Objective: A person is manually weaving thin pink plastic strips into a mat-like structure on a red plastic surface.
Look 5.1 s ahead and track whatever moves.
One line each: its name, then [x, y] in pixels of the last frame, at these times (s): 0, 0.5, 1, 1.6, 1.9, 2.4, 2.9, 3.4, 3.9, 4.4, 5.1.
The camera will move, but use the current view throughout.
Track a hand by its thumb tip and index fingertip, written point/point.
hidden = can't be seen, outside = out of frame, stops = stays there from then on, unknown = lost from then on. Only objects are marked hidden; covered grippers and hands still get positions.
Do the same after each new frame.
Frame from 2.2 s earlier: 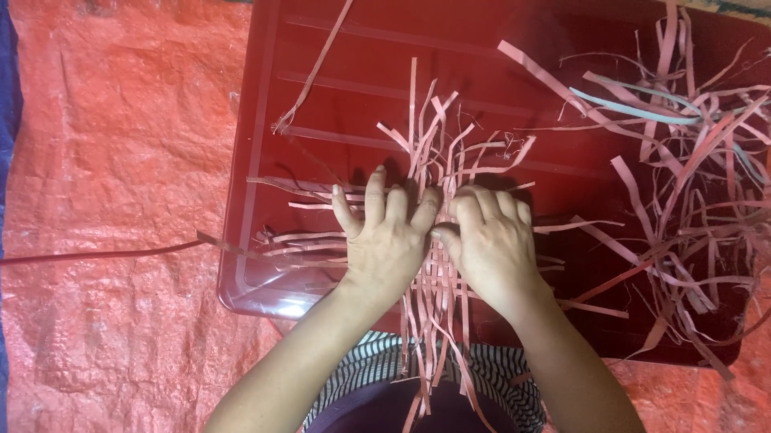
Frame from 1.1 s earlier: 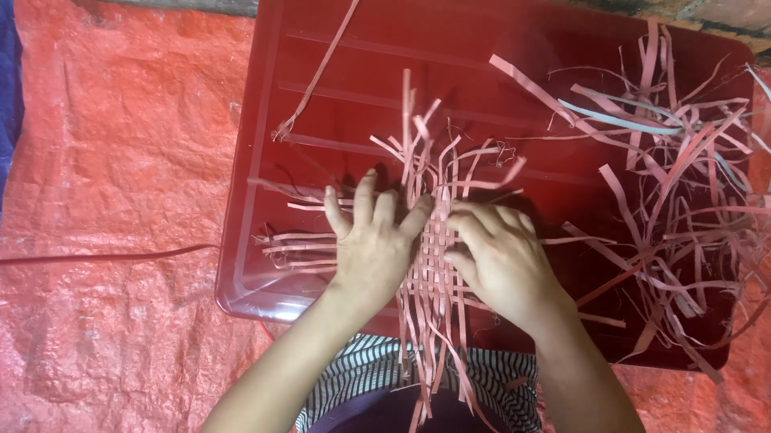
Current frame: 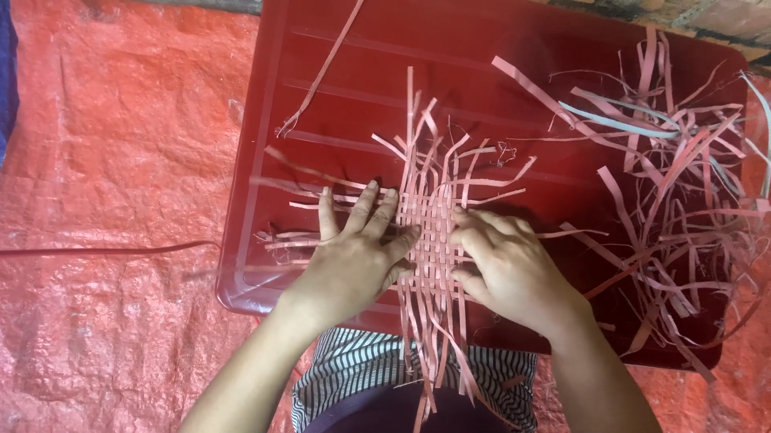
left hand: [406, 275]/[413, 240] [390, 284]/[398, 263] [387, 277]/[396, 270] [402, 281]/[410, 269] [405, 268]/[413, 254] [406, 267]/[416, 252] [403, 267]/[410, 253] [399, 270]/[409, 256] [395, 270]/[407, 255] [392, 272]/[409, 256] [403, 267]/[411, 253]
right hand: [455, 276]/[455, 240] [458, 288]/[454, 245] [457, 286]/[452, 244] [435, 285]/[433, 246] [430, 284]/[420, 239] [431, 285]/[420, 247] [431, 285]/[429, 255] [431, 281]/[433, 254] [428, 279]/[434, 251] [448, 286]/[435, 224] [454, 282]/[438, 235]

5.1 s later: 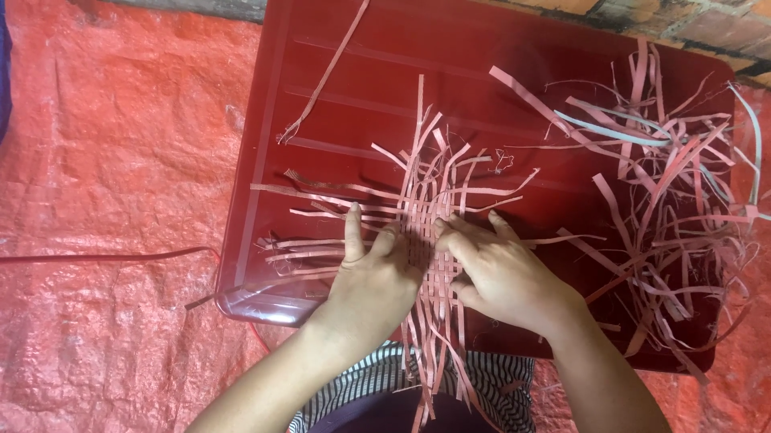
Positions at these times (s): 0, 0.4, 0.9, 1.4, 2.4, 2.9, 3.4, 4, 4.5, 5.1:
left hand: [403, 272]/[411, 258] [408, 270]/[420, 248] [412, 273]/[425, 253] [388, 279]/[415, 261] [365, 288]/[398, 274] [367, 282]/[400, 265] [374, 299]/[396, 279] [373, 300]/[395, 286] [366, 290]/[393, 272] [366, 296]/[392, 278]
right hand: [453, 287]/[437, 240] [452, 290]/[440, 235] [452, 286]/[438, 243] [471, 271]/[462, 267] [459, 284]/[454, 281] [461, 276]/[450, 271] [457, 304]/[456, 294] [457, 290]/[452, 285] [457, 287]/[453, 282] [460, 304]/[448, 286]

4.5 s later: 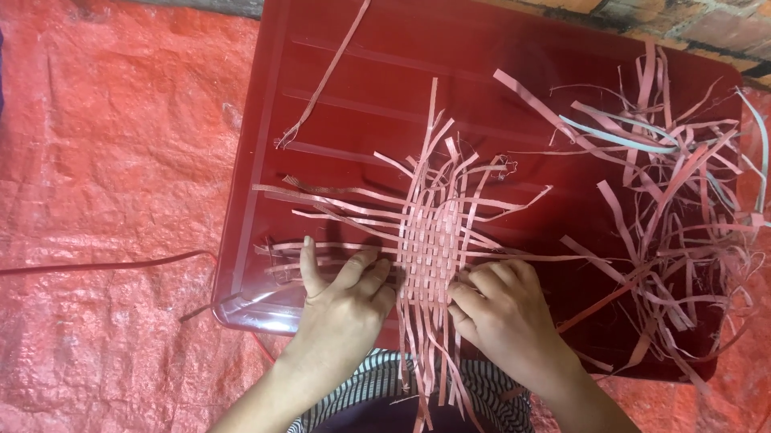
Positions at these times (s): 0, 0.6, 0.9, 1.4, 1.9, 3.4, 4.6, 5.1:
pink plastic strip: hidden hidden hidden hidden hidden hidden outside [764, 225]
left hand: [367, 299]/[394, 281] [367, 305]/[393, 287] [365, 308]/[391, 298] [368, 309]/[391, 300] [428, 249]/[424, 221] [422, 248]/[424, 213] [405, 319]/[403, 317] [416, 336]/[412, 300]
right hand: [459, 296]/[455, 291] [462, 314]/[450, 295] [468, 323]/[453, 300] [473, 317]/[453, 297] [441, 256]/[441, 231] [440, 268]/[433, 220] outside outside

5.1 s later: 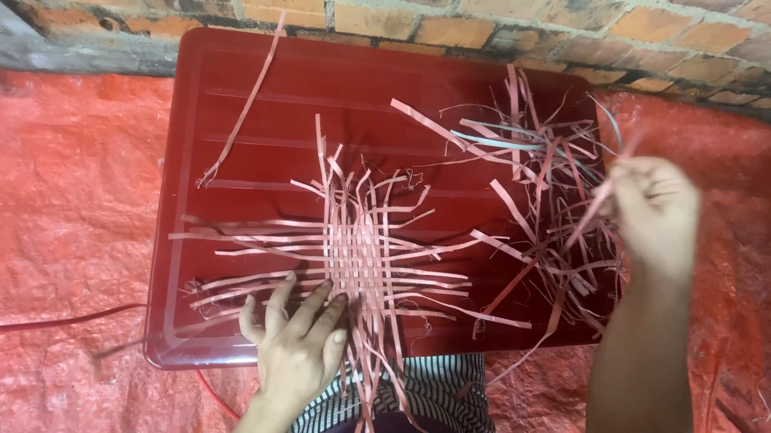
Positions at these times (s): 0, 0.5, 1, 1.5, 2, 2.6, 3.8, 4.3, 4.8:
left hand: [342, 331]/[342, 304] [340, 347]/[342, 315] [341, 346]/[344, 313] [344, 348]/[343, 319] [347, 348]/[346, 320] [350, 346]/[345, 319] [337, 364]/[339, 338] stops
right hand: [614, 176]/[607, 173] [526, 134]/[518, 165] [513, 154]/[500, 157] [596, 116]/[594, 108] [607, 141]/[595, 132] [607, 138]/[597, 136] [666, 225]/[659, 220] [610, 293]/[607, 284] [616, 318]/[613, 310]

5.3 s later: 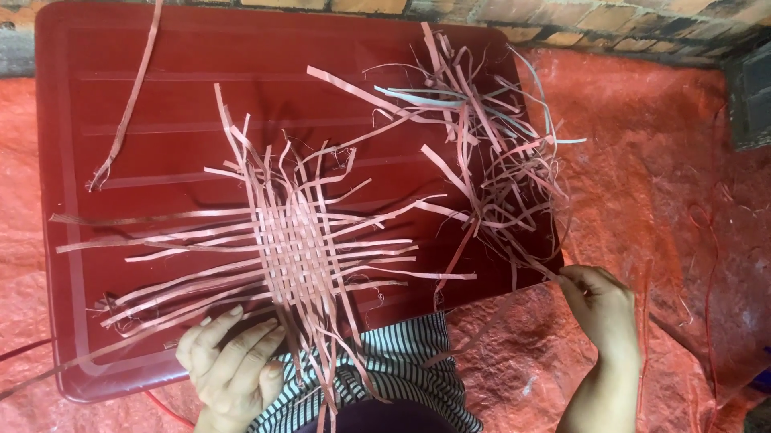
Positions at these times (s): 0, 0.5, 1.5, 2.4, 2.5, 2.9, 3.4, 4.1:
right hand: [561, 279]/[560, 276] [553, 316]/[548, 323] [575, 229]/[578, 231] [565, 213]/[564, 204] [571, 208]/[563, 223] [565, 165]/[563, 162] [492, 134]/[494, 113] [656, 82]/[663, 89]

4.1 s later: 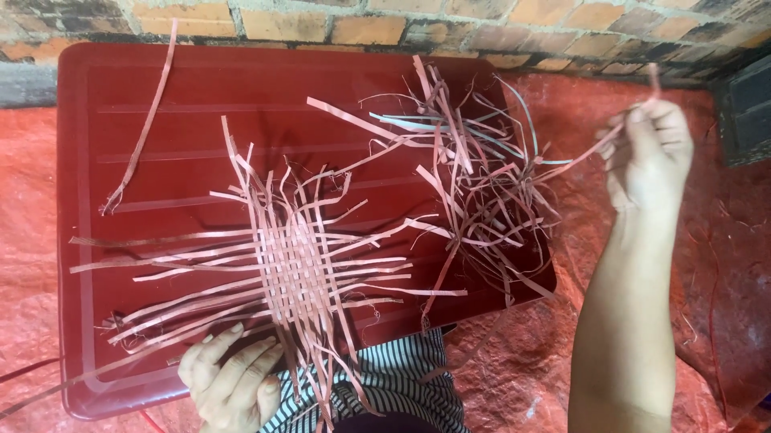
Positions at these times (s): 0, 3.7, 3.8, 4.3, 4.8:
pink plastic strip: [599, 146] [555, 250] [426, 246] [338, 275] [334, 271]
left hand: [273, 379]/[280, 353] [226, 428]/[227, 420] [284, 343]/[284, 342] [304, 247]/[324, 218] [321, 251]/[311, 219]
right hand: [630, 108]/[636, 114] [545, 361]/[526, 346] [453, 343]/[442, 338] [344, 336]/[341, 304] [343, 333]/[334, 306]

